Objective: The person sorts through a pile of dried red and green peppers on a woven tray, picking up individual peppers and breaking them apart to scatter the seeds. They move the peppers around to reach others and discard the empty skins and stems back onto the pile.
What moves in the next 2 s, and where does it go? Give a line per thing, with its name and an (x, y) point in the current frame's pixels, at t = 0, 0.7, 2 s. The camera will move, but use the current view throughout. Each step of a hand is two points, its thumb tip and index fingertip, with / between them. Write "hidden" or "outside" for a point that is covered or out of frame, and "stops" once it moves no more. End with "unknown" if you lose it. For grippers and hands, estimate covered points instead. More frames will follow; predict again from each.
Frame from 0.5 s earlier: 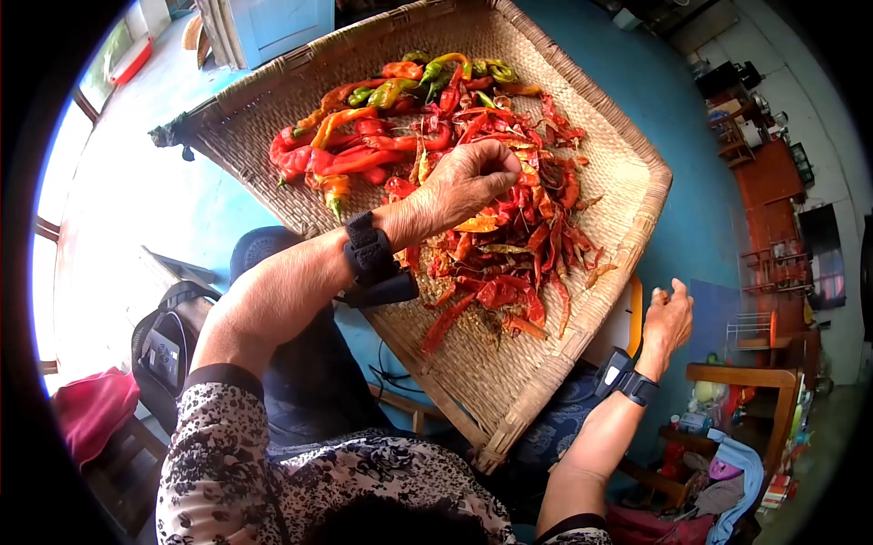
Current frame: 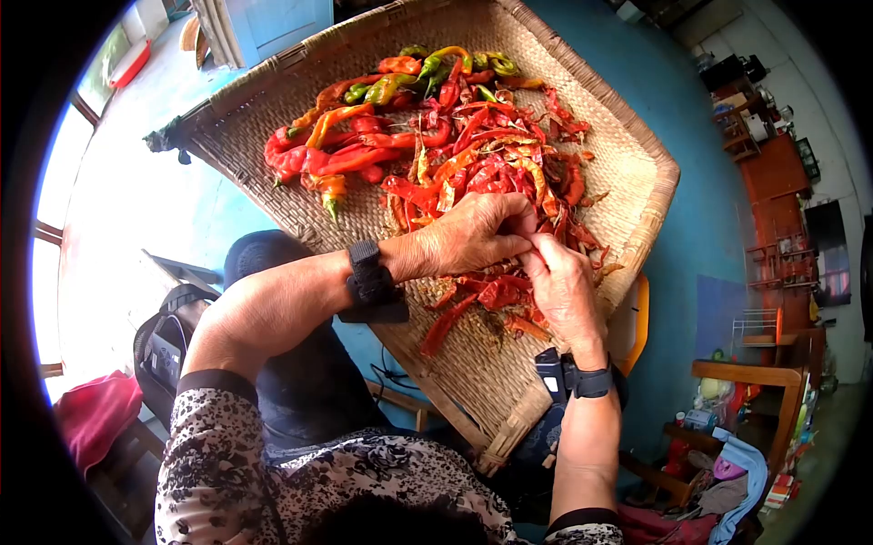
small orange-red dried pepper: (528, 327) (538, 318) (557, 232)
left hand: (525, 241)/(526, 229) (495, 337)/(528, 341) (532, 244)/(530, 233)
right hand: (524, 248)/(529, 235) (571, 228)/(585, 210) (578, 228)/(577, 199)

